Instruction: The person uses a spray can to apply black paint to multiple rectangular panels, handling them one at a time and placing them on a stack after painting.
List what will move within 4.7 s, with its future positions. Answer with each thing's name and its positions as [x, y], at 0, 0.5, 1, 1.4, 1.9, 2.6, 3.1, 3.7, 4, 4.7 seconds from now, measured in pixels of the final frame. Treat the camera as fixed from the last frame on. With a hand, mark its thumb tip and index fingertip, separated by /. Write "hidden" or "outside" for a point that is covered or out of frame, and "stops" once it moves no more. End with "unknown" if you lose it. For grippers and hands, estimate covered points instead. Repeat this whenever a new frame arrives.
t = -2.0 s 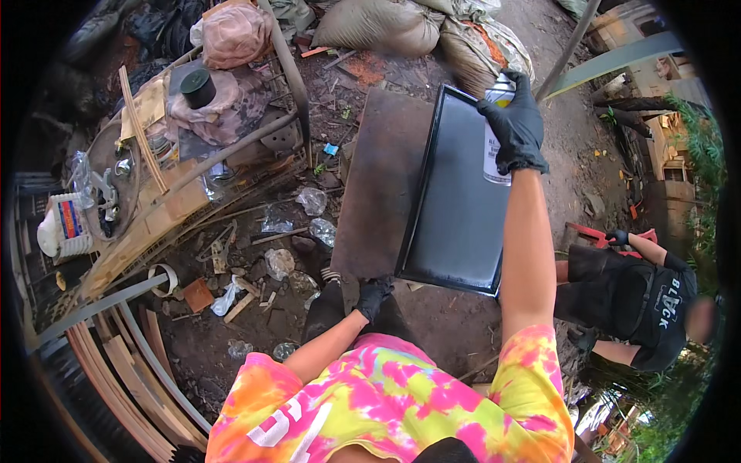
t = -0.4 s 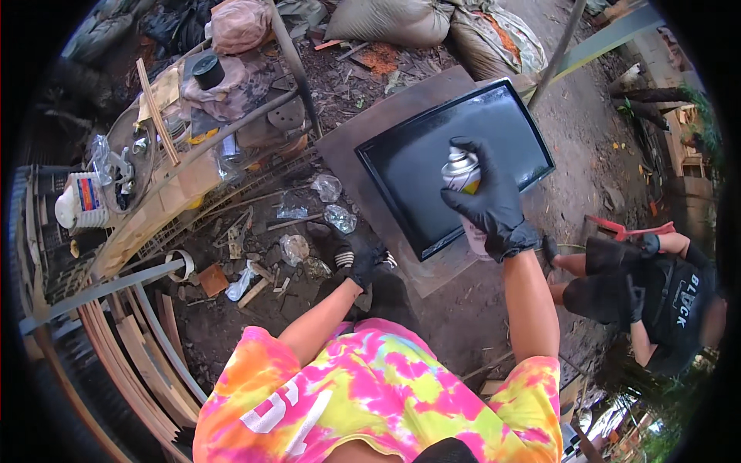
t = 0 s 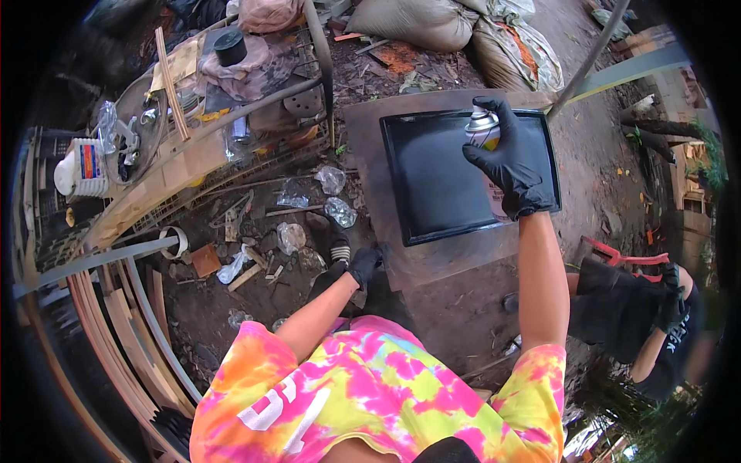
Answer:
spray paint can: [487, 150] [489, 173] [496, 187] [495, 167] [506, 138] [520, 165] [482, 245] [491, 183] [480, 153] [486, 219]
black rectangular tray panel: [465, 174] [468, 159] [470, 156] [472, 160] [476, 170] [483, 181] [484, 175] [472, 179] [470, 171] [471, 159]
brown square turntable board: [399, 226] [419, 233] [415, 220] [413, 213] [409, 200] [405, 174] [396, 172] [388, 205] [395, 235] [413, 220]
left hand: [385, 244]/[389, 243] [356, 223]/[364, 222] [334, 222]/[352, 219] [347, 210]/[364, 209] [342, 214]/[352, 205] [333, 217]/[348, 213] [321, 190]/[338, 185] [328, 181]/[341, 173] [343, 232]/[356, 226] [334, 179]/[348, 182]
right hand: [473, 145]/[481, 104] [476, 167]/[480, 127] [481, 170]/[492, 130] [479, 153]/[486, 112] [485, 122]/[496, 90] [505, 151]/[516, 117] [467, 232]/[481, 192] [475, 171]/[486, 128] [460, 137]/[467, 97] [470, 206]/[492, 162]

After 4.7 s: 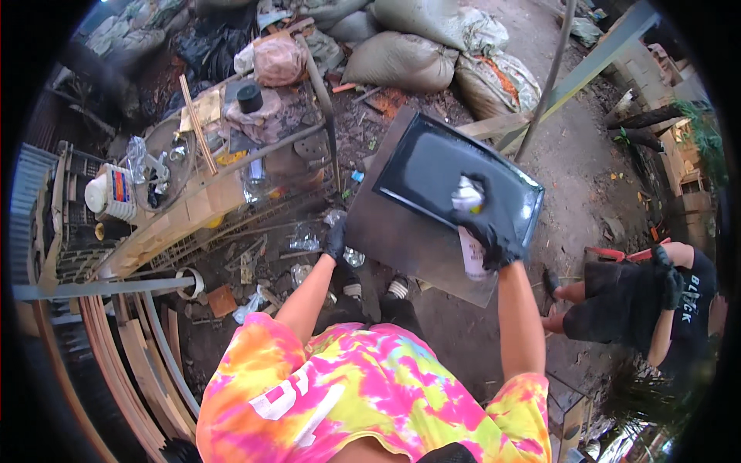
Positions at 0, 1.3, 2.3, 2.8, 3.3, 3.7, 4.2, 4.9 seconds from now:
spray paint can: [470, 222] [467, 302] [548, 242] [504, 274] [460, 291] [513, 245] [539, 228] [477, 279]
brown square turntable board: [411, 237] [455, 255] [528, 241] [528, 241] [528, 241] [528, 241] [528, 241] [505, 243]
left hand: [342, 214]/[354, 217] [396, 280]/[399, 279] [383, 281]/[385, 280] [375, 270]/[379, 269] [383, 278]/[386, 279] [389, 283]/[390, 282] [390, 288]/[392, 285] [399, 292]/[404, 291]
right hand: [454, 213]/[468, 174] [455, 295]/[478, 271] [544, 224]/[564, 210] [498, 263]/[517, 243] [451, 290]/[471, 268] [505, 236]/[525, 218] [534, 210]/[551, 194] [466, 280]/[483, 251]

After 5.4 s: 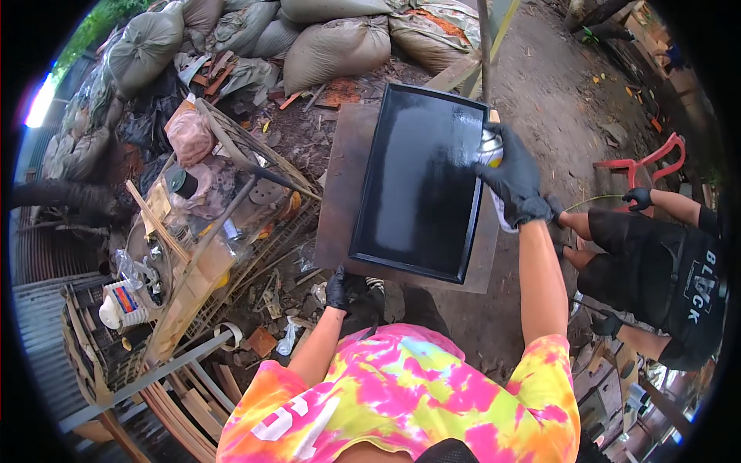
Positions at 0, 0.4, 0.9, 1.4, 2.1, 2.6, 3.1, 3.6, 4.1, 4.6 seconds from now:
spray paint can: [496, 171] [499, 158] [517, 294] [540, 320] [542, 233] [506, 246] [432, 295] [499, 234] [500, 226] [432, 284]
brown square turntable board: [345, 197] [345, 206] [348, 228] [378, 259] [438, 268] [440, 274] [455, 266] stops
left hand: [341, 263]/[351, 261] [319, 263]/[319, 261] [336, 263]/[342, 260] [345, 258]/[336, 253] [389, 292]/[393, 283] [410, 297]/[412, 289] [394, 280]/[399, 272] [379, 275]/[383, 268] [380, 273]/[382, 271] [391, 278]/[394, 270]
right hand: [479, 160]/[487, 126] [481, 149]/[486, 115] [507, 284]/[520, 245] [551, 298]/[586, 286] [533, 207]/[558, 185] [493, 226]/[512, 198] [422, 293]/[437, 265] [486, 221]/[504, 196] [487, 210]/[503, 182] [421, 283]/[431, 253]

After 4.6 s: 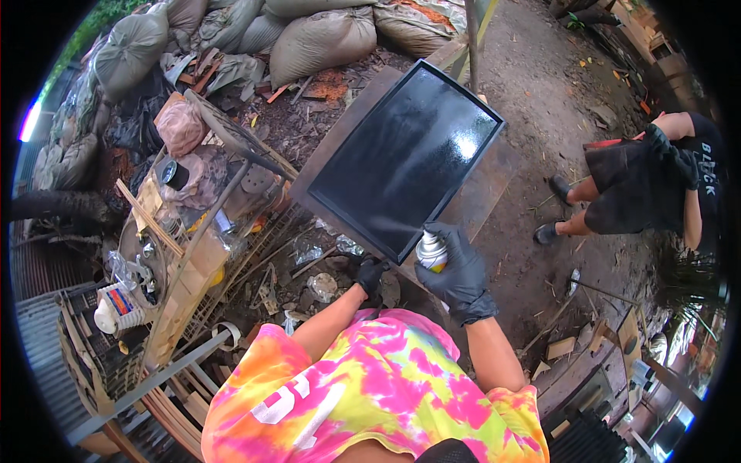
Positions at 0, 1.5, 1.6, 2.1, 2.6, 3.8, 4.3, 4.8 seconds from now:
spray paint can: [434, 257] [456, 211] [442, 226] [520, 178] [510, 280] [388, 442] [401, 441] outside
left hand: [388, 261]/[391, 254] [376, 263]/[381, 255] [376, 262]/[380, 255] [373, 260]/[377, 252] [359, 267]/[359, 260] [509, 426]/[509, 424] outside outside
right hand: [423, 257]/[432, 225] [448, 209]/[456, 175] [438, 225]/[443, 191] [503, 164]/[516, 134] [498, 262]/[524, 238] [405, 440]/[406, 443] [417, 436]/[415, 442] outside

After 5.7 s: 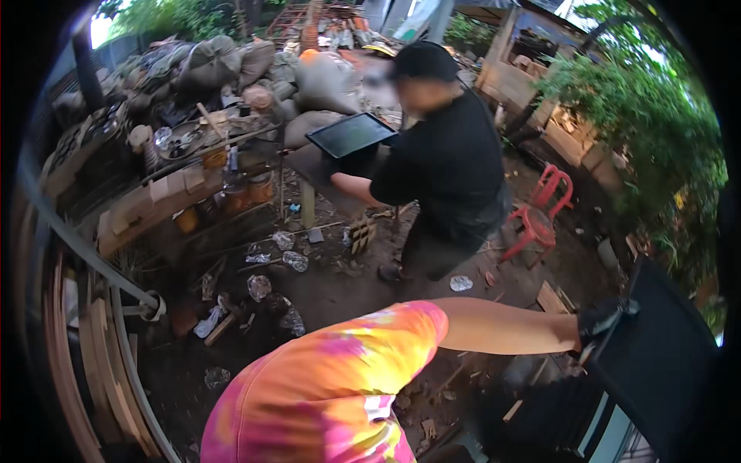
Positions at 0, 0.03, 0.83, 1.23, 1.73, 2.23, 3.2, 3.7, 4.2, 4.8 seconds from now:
spray paint can: hidden hidden hidden [401, 353] [418, 297] [416, 244] [381, 192] [403, 165] [394, 168] [367, 181]
black rectangular tray panel: [658, 359] [650, 353] [271, 211] [275, 166] [349, 139] stops
left hand: [634, 317]/[635, 326] [626, 298]/[630, 308] [198, 212]/[207, 208] [220, 195]/[226, 196] [321, 157]/[323, 161] [323, 155]/[326, 160] [304, 199]/[315, 201] [309, 194]/[314, 198] [297, 207]/[309, 205] [305, 206]/[316, 201]
right hand: [451, 403]/[477, 401] [448, 398]/[474, 396] [386, 389]/[413, 386] [390, 346]/[408, 340] [423, 278]/[440, 278] [439, 230]/[435, 232] [384, 183]/[400, 188] [405, 155]/[420, 152] [394, 158]/[407, 155] [362, 176]/[376, 171]

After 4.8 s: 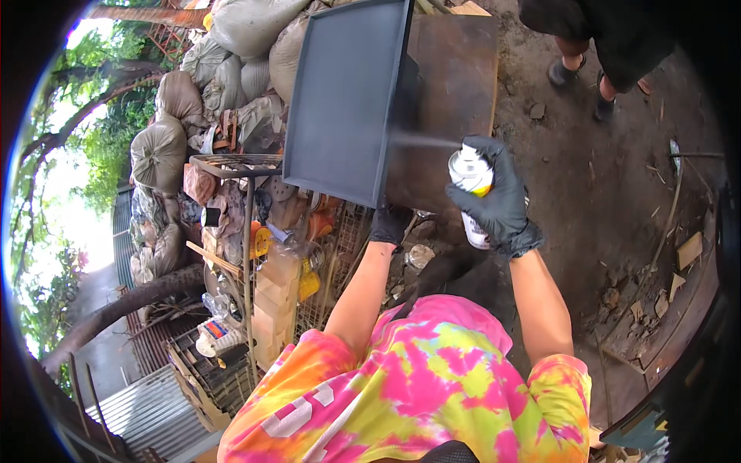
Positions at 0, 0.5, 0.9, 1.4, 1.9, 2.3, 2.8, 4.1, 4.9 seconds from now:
spray paint can: [472, 194] [461, 257] [489, 232] [520, 192] [508, 198] [486, 225] [464, 253] [482, 170] [433, 222]
black rectangular tray panel: [345, 100] [347, 98] [346, 98] [358, 100] [370, 99] [372, 96] [369, 93] [357, 70] [340, 84]
brown square turntable board: [442, 104] [445, 113] [445, 107] [456, 100] [456, 133] [454, 139] [455, 127] [413, 136] [424, 120]
left hand: [394, 201]/[400, 183] [405, 214]/[411, 196] [360, 189]/[375, 182] [414, 211]/[423, 197] [440, 211]/[451, 201] [445, 251]/[452, 238] [418, 244]/[424, 233] [418, 218]/[417, 207] [392, 237]/[395, 227]
right hand: [452, 185]/[466, 143] [446, 262]/[457, 225] [470, 235]/[487, 192] [501, 177]/[532, 144] [489, 186]/[519, 154] [466, 216]/[493, 183] [447, 258]/[465, 221] [463, 156]/[491, 122] [414, 222]/[430, 184]

